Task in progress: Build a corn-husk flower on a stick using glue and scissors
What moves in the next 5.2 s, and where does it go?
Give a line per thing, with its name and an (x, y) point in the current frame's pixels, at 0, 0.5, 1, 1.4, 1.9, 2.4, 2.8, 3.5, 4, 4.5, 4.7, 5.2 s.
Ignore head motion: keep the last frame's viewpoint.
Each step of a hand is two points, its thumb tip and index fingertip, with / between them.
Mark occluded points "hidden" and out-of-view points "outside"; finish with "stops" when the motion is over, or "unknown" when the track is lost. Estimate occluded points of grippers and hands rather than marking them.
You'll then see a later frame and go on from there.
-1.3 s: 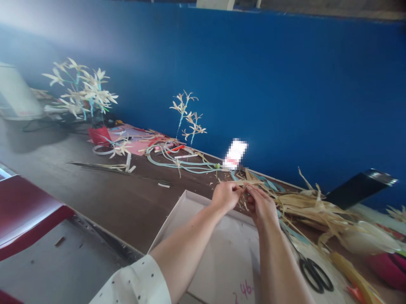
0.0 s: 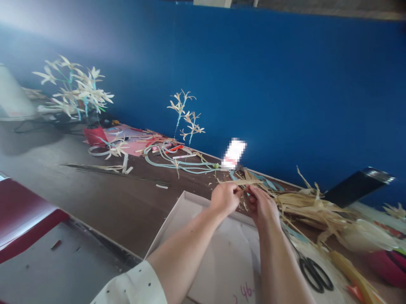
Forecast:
small corn-husk flower piece: (244, 189) (245, 190) (245, 189) (245, 189) (245, 189) (245, 189) (245, 189) (245, 189) (250, 191) stops
left hand: (243, 191)/(242, 196) (244, 192)/(242, 196) (242, 192)/(242, 195) (241, 192)/(241, 197) (242, 192)/(242, 197) (241, 193)/(242, 198) (241, 194)/(242, 198) (242, 192)/(242, 197) (247, 193)/(246, 195) (251, 197)/(251, 193) (252, 197)/(250, 194) (253, 195)/(249, 197)
right hand: (250, 186)/(248, 185) (250, 184)/(249, 186) (251, 184)/(250, 186) (250, 184)/(249, 186) (250, 184)/(249, 186) (250, 184)/(249, 187) (250, 184)/(249, 187) (248, 185)/(249, 188) (256, 184)/(257, 187) stops

